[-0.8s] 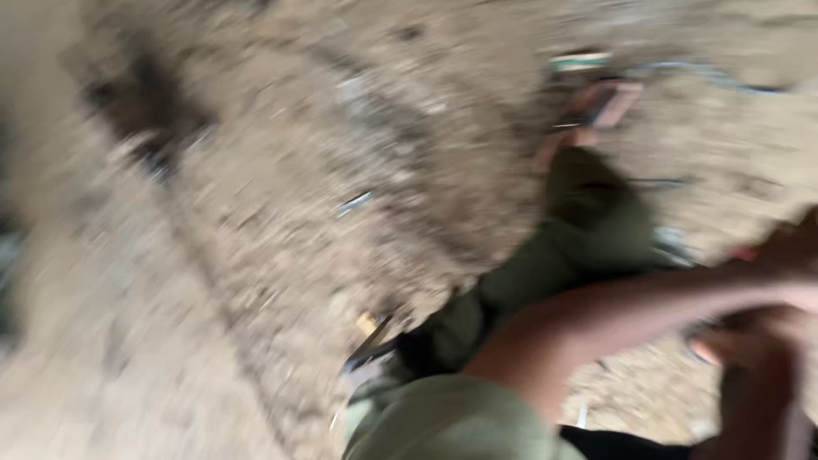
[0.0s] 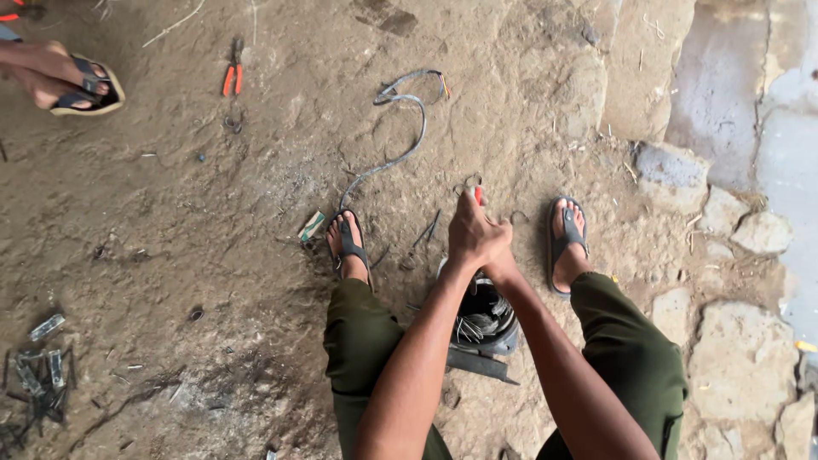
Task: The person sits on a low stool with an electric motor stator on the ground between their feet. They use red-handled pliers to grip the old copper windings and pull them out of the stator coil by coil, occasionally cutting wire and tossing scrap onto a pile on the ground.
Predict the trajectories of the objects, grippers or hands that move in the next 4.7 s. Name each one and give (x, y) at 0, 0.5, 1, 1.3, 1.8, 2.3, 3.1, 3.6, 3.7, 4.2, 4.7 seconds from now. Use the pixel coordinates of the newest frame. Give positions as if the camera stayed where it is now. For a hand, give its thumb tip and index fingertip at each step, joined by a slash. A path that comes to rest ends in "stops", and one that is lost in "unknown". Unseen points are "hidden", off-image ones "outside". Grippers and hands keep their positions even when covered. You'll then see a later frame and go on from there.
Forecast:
red-handled pliers: (479, 208) (464, 222) (479, 226) (468, 230) (472, 227) (467, 228) (475, 233) (475, 234) (476, 235) (489, 228) (591, 235)
left hand: (514, 217)/(471, 191) (490, 219)/(463, 202) (503, 225)/(465, 193) (490, 228)/(460, 199) (492, 233)/(465, 200) (484, 231)/(464, 206) (494, 229)/(474, 214) (494, 234)/(474, 211) (492, 232)/(474, 214) (531, 237)/(475, 180) (477, 284)/(466, 266)
right hand: (454, 233)/(457, 204) (444, 239)/(450, 208) (446, 247)/(446, 228) (437, 248)/(445, 215) (442, 250)/(446, 224) (441, 243)/(448, 223) (447, 245)/(452, 229) (450, 248)/(457, 220) (447, 250)/(452, 225) (464, 237)/(470, 211) (577, 218)/(575, 190)

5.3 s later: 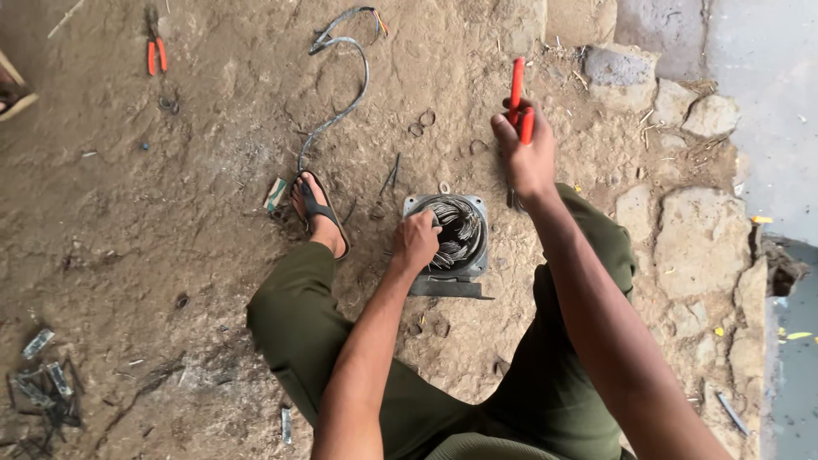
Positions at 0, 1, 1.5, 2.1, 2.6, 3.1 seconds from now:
left hand: (440, 224)/(432, 223) (446, 216)/(420, 190) (447, 234)/(437, 241) (448, 237)/(439, 241) (446, 221)/(435, 214) (458, 233)/(452, 226)
right hand: (497, 119)/(508, 105) (511, 108)/(518, 93) (497, 114)/(506, 102) (493, 118)/(503, 103) (501, 110)/(514, 92) (504, 108)/(516, 86)

